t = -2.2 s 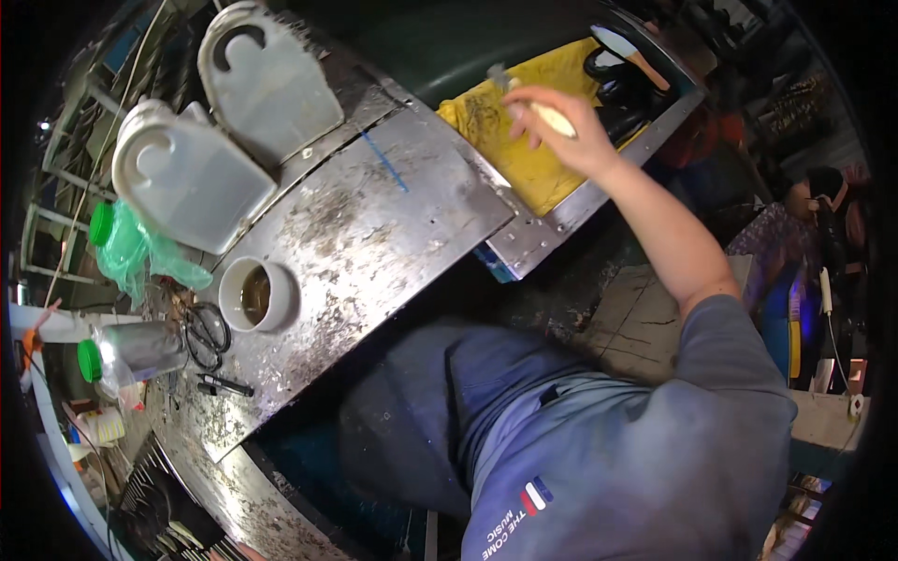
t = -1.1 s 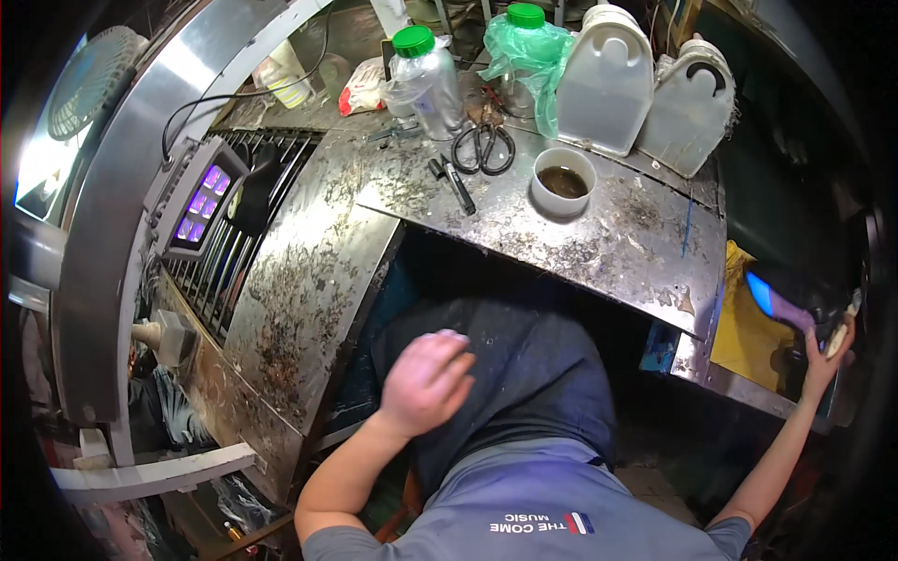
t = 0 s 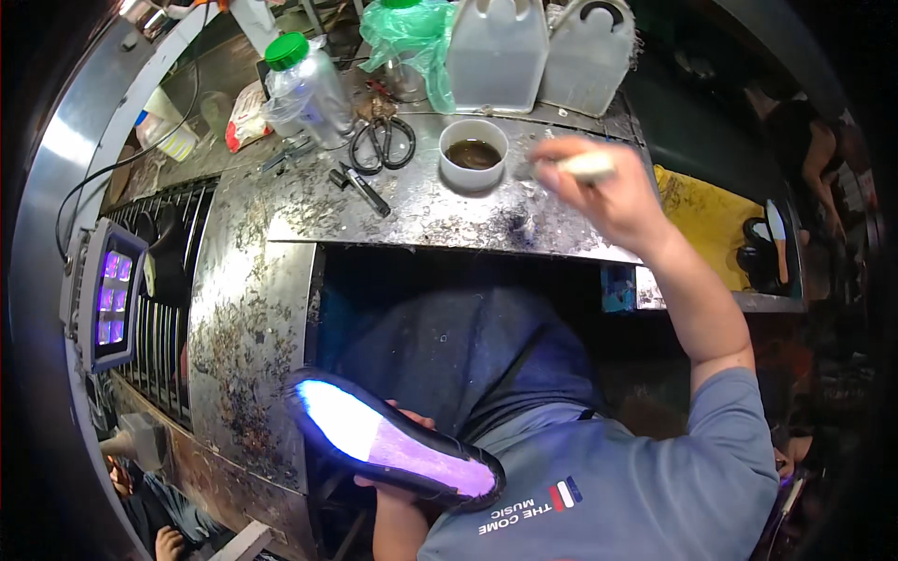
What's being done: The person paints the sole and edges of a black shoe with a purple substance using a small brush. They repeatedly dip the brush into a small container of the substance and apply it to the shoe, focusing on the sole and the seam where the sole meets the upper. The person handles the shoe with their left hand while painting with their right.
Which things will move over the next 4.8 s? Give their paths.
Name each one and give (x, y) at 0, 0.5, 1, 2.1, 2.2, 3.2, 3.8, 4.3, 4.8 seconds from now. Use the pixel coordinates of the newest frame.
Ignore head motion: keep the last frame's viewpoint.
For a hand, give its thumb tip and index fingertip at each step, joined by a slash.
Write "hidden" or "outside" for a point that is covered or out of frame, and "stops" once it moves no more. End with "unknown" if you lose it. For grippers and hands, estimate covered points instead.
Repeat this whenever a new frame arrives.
small brush with cream handle: (568, 167) (489, 108) (496, 136) (473, 358) (479, 363) (552, 389) (574, 376) (547, 377) (513, 373)
black shoe with tan and white sole: (396, 439) (411, 450) (379, 469) (387, 467) (387, 466) (380, 443) (373, 435) (369, 433) (377, 426)
left hand: (352, 493)/(385, 402) (391, 479)/(407, 412) (382, 444)/(343, 418) (388, 484)/(407, 472) (385, 481)/(403, 469) (346, 430)/(351, 415) (360, 431)/(327, 390) (422, 466)/(368, 409) (434, 482)/(379, 415)
right hand: (539, 175)/(539, 166) (474, 115)/(474, 111) (483, 146)/(489, 134) (446, 386)/(436, 369) (449, 395)/(442, 383) (510, 423)/(500, 412) (515, 413)/(507, 400) (476, 395)/(465, 386) (458, 388)/(442, 374)

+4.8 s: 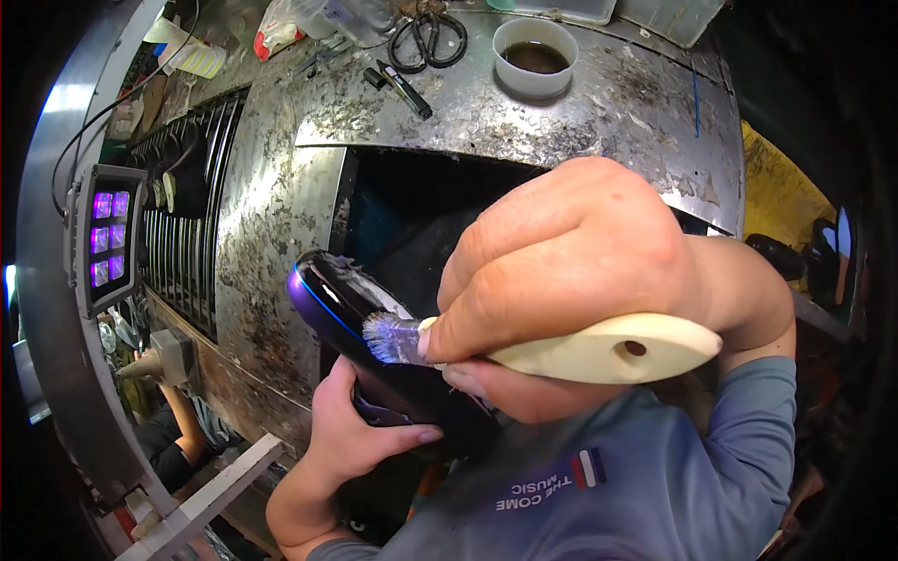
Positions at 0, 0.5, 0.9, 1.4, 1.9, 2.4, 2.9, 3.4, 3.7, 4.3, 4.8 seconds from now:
small brush with cream handle: (544, 351) (529, 350) (524, 360) (568, 34) (560, 47) (574, 95) (494, 342) (527, 385) (550, 402) (624, 405) (633, 431)
black shoe with tan and white sole: (390, 358) (403, 363) (408, 368) (413, 379) (410, 377) (411, 379) (405, 371) (396, 368) (394, 365) (396, 364) (407, 366)
left hand: (439, 433)/(393, 346) (410, 404)/(406, 344) (391, 376)/(412, 337) (371, 391)/(394, 345) (355, 373)/(389, 337) (369, 382)/(394, 342) (377, 378)/(400, 330) (372, 368)/(383, 337) (357, 360)/(377, 328) (339, 341)/(382, 302) (362, 337)/(414, 306)
right hand: (469, 356)/(448, 338) (471, 358)/(457, 345) (479, 373)/(468, 360) (549, 44)/(552, 32) (547, 55)/(548, 41) (533, 120)/(516, 84) (449, 357)/(436, 338) (489, 384)/(490, 366) (511, 398)/(536, 365) (561, 424)/(594, 369) (535, 401)/(543, 361)

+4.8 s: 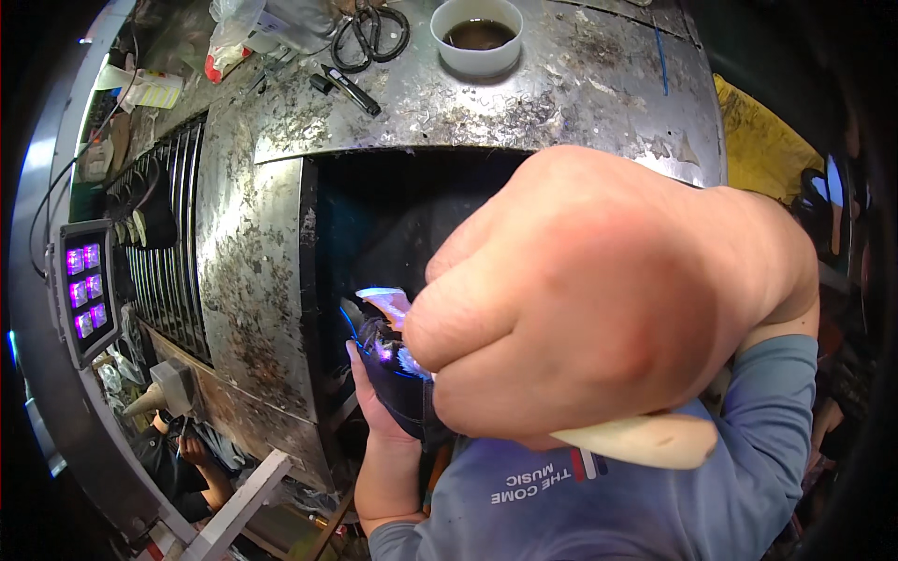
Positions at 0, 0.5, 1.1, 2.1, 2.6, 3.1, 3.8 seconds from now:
small brush with cream handle: (603, 436) (501, 11) outside (380, 410) (402, 368) (432, 348) (476, 211)
black shoe with tan and white sole: (393, 367) (402, 352) (397, 355) (365, 397) (349, 419) (352, 416) (358, 394)
left hand: (344, 345)/(392, 307) (408, 343)/(460, 318) (443, 341)/(469, 314) (427, 352)/(431, 357) (437, 351)/(431, 364) (425, 356)/(416, 378) (365, 368)/(426, 344)
right hand: (491, 409)/(494, 367) (486, 24)/(483, 13) outside (402, 431)/(383, 356) (369, 391)/(361, 372) (416, 381)/(398, 370) (455, 257)/(430, 224)

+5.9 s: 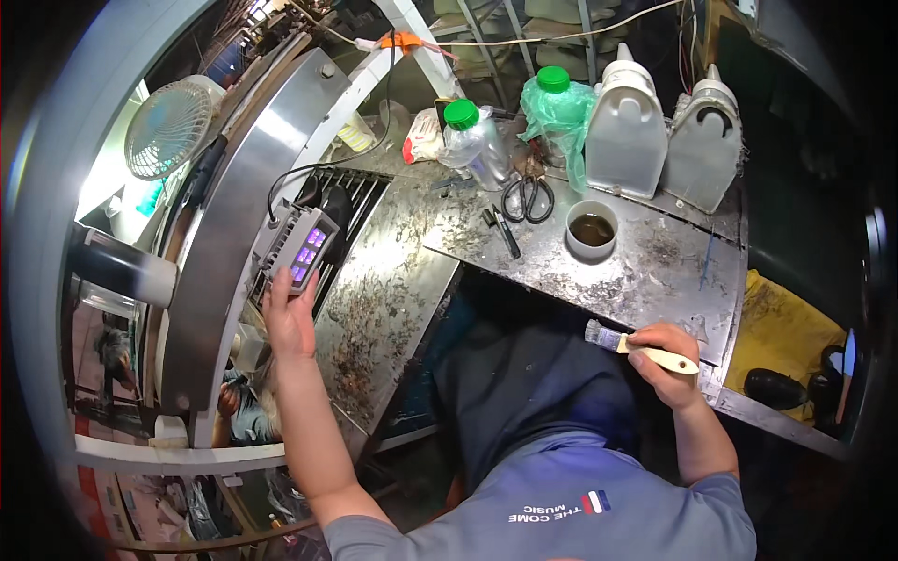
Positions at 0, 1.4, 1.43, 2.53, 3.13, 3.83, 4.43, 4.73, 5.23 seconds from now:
small brush with cream handle: (643, 349) (714, 358) (732, 353) (861, 353) (562, 266) (605, 215) (616, 234) (615, 267) (526, 359)
black shoe with white sole: (775, 388) (775, 388) (775, 388) (810, 337) (523, 404) (467, 405) (455, 413) (451, 413) (447, 417)
left hand: (277, 272)/(282, 255) (411, 355)/(419, 343) (441, 362)/(446, 352) (512, 396)/(513, 380) (494, 450)/(543, 393) (460, 442)/(460, 393) (446, 407)/(438, 383) (436, 409)/(439, 395) (434, 417)/(444, 410)
right hand: (632, 360)/(635, 343) (695, 360)/(706, 342) (713, 352)/(724, 333) (847, 349)/(861, 331) (536, 325)/(535, 251) (596, 223)/(601, 213) (603, 238)/(607, 229) (602, 275)/(597, 258) (500, 369)/(504, 356)

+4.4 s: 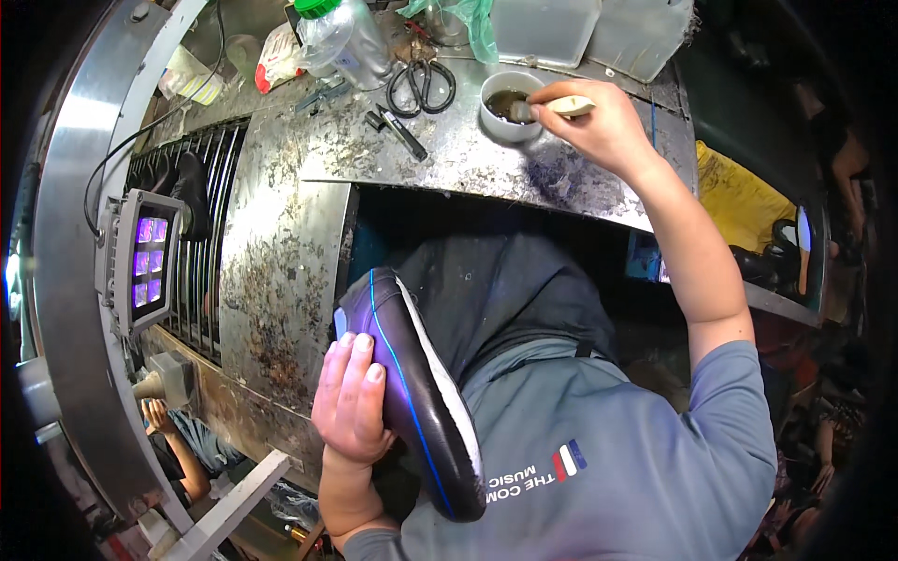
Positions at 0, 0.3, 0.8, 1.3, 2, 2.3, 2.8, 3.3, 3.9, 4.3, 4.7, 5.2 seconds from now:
small brush with cream handle: (553, 108) (574, 146) (492, 301) (482, 304) (528, 345) (541, 363) (557, 384) (553, 390) (513, 357) (500, 348) (494, 348) (526, 202)
black shoe with white sole: (414, 393) (408, 393) (406, 397) (405, 395) (398, 383) (396, 383) (397, 381) (391, 372) (403, 373) (409, 376) (410, 383) (417, 378)
left hand: (400, 386)/(377, 364) (388, 393)/(385, 379) (390, 403)/(400, 396) (393, 404)/(406, 394) (369, 378)/(376, 362) (362, 373)/(362, 350) (354, 385)/(345, 335) (405, 399)/(358, 336) (443, 434)/(405, 370) (430, 431)/(417, 371) (404, 411)/(424, 362) (381, 389)/(408, 352)
right hand: (537, 114)/(538, 103) (559, 159)/(544, 137) (460, 327)/(458, 306) (452, 336)/(450, 319) (493, 372)/(484, 367) (500, 390)/(493, 383) (509, 401)/(499, 391) (496, 400)/(478, 387) (450, 351)/(427, 340) (448, 351)/(425, 341) (455, 353)/(441, 345) (497, 225)/(482, 192)

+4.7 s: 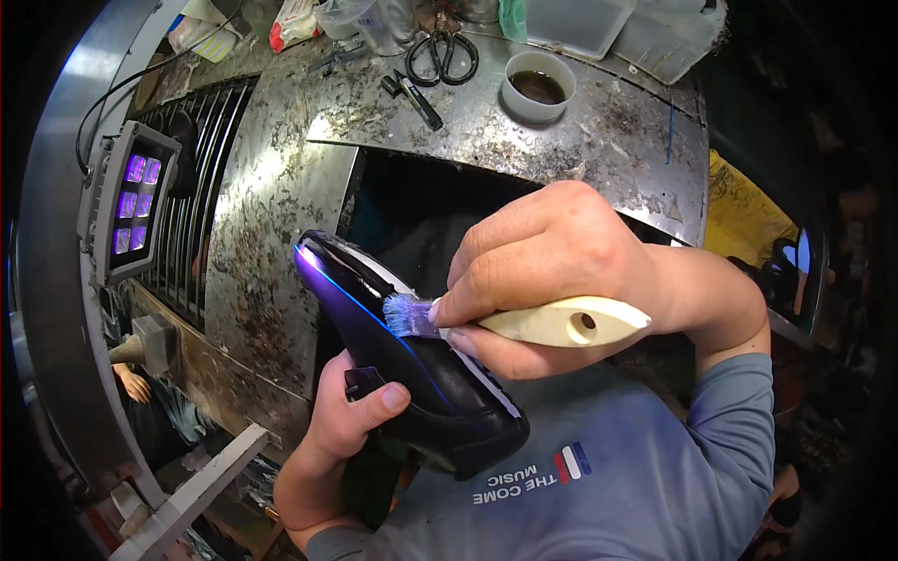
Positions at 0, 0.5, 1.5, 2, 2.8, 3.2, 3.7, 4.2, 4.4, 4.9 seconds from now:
small brush with cream handle: (516, 321) (558, 172) (568, 133) (518, 317) (551, 370) (556, 384) (609, 412) (623, 261) (600, 93) (577, 59)
black shoe with white sole: (411, 358) (416, 354) (422, 348) (416, 344) (401, 345) (387, 347) (396, 344) (420, 360) (417, 350) (404, 337)
left hand: (404, 388)/(423, 338) (377, 363)/(407, 326) (388, 354)/(410, 316) (401, 354)/(412, 325) (372, 345)/(385, 319) (339, 339)/(369, 315) (343, 329)/(390, 295) (377, 323)/(429, 300) (416, 339)/(458, 320) (426, 331)/(469, 313)
right hand: (472, 325)/(458, 314) (525, 191)/(513, 155) (543, 152)/(532, 126) (484, 325)/(476, 308) (525, 370)/(534, 349) (537, 380)/(555, 345) (564, 380)/(585, 341) (572, 282)/(574, 261) (578, 100)/(574, 79) (560, 60)/(556, 52)

